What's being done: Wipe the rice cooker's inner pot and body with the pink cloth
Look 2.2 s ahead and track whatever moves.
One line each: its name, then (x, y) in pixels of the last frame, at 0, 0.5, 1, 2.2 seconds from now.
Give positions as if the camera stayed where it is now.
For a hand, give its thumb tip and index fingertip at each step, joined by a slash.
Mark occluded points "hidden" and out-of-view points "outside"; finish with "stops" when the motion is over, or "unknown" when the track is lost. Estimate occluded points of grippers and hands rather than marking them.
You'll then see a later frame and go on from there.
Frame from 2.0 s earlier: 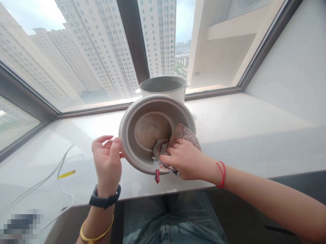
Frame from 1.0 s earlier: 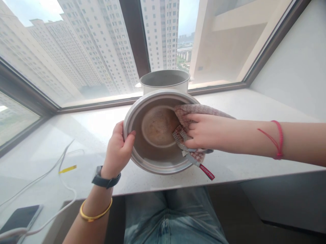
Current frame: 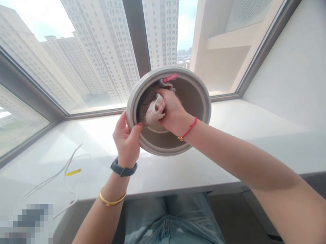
metal inner pot: (169, 110) (156, 124) (160, 140) (154, 125)
pink checked cloth: (171, 142) (158, 147) (177, 122) (197, 136)
left hand: (142, 121)/(132, 108) (137, 126)/(133, 122) (141, 127)/(139, 121) (137, 144)/(126, 141)

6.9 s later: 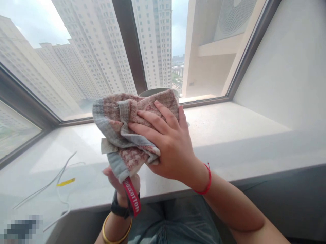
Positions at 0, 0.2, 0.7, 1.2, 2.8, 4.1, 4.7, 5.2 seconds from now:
metal inner pot: hidden (152, 139) (141, 119) (104, 136) hidden (217, 106) stops
white rice cooker body: (157, 91) (157, 91) (157, 91) (157, 91) (157, 91) (143, 108) (141, 114) (139, 118)
pink checked cloth: (133, 130) (163, 97) (164, 159) (199, 144) (155, 176) (152, 181) (152, 181) (168, 179)
right hand: (139, 150)/(130, 126) (162, 103)/(157, 102) (159, 138)/(152, 141) (191, 158)/(190, 144) unknown

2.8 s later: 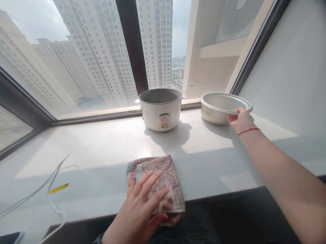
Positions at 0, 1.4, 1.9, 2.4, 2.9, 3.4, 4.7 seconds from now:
white rice cooker body: (160, 109) (147, 112) (144, 117) (142, 121) (151, 137) (154, 131) (150, 129)
pink checked cloth: (157, 184) (154, 190) (154, 190) (169, 186) (209, 148) (146, 153) (161, 105)

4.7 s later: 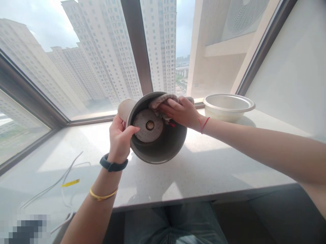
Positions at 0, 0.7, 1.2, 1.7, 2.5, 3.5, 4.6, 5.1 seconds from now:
pink checked cloth: (166, 105) (147, 118) (129, 131) (145, 160) (139, 134) (171, 108) (152, 151) (192, 119)
left hand: (139, 128)/(133, 115) (141, 133)/(135, 115) (117, 123)/(126, 118) (114, 115)/(118, 129) (121, 117)/(126, 127) (117, 119)/(124, 131) (122, 114)/(129, 123) (118, 108)/(124, 117)

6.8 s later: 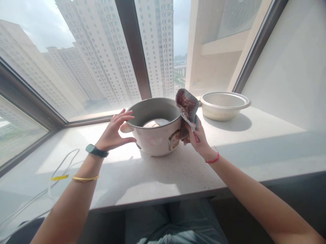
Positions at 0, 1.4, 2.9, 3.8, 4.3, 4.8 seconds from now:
white rice cooker body: (155, 127) (158, 122) (159, 113) (159, 118) (157, 122) (157, 121)
pink checked cloth: (187, 114) (181, 125) (151, 127) (162, 143) (189, 155) (224, 170)
left hand: (136, 137)/(129, 121) (146, 95)/(152, 102) (132, 113)/(139, 120) (135, 111)/(137, 105) (134, 111)/(137, 105) (133, 107)/(121, 101)
right hand: (185, 124)/(184, 117) (181, 128)/(178, 120) (151, 138)/(141, 131) (162, 147)/(151, 146) unknown

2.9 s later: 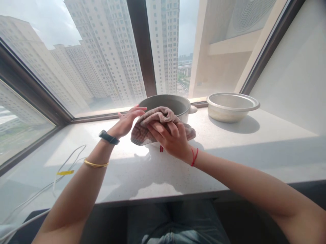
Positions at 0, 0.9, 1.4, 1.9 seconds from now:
white rice cooker body: (166, 112) (165, 117) (163, 120) (162, 120)
pink checked cloth: (158, 125) (167, 142) (195, 154) (230, 171)
left hand: (139, 111)/(146, 118) (141, 109)/(143, 103) (141, 109)/(143, 103) (140, 105)/(127, 99)
right hand: (157, 136)/(148, 129) (167, 146)/(157, 145) unknown

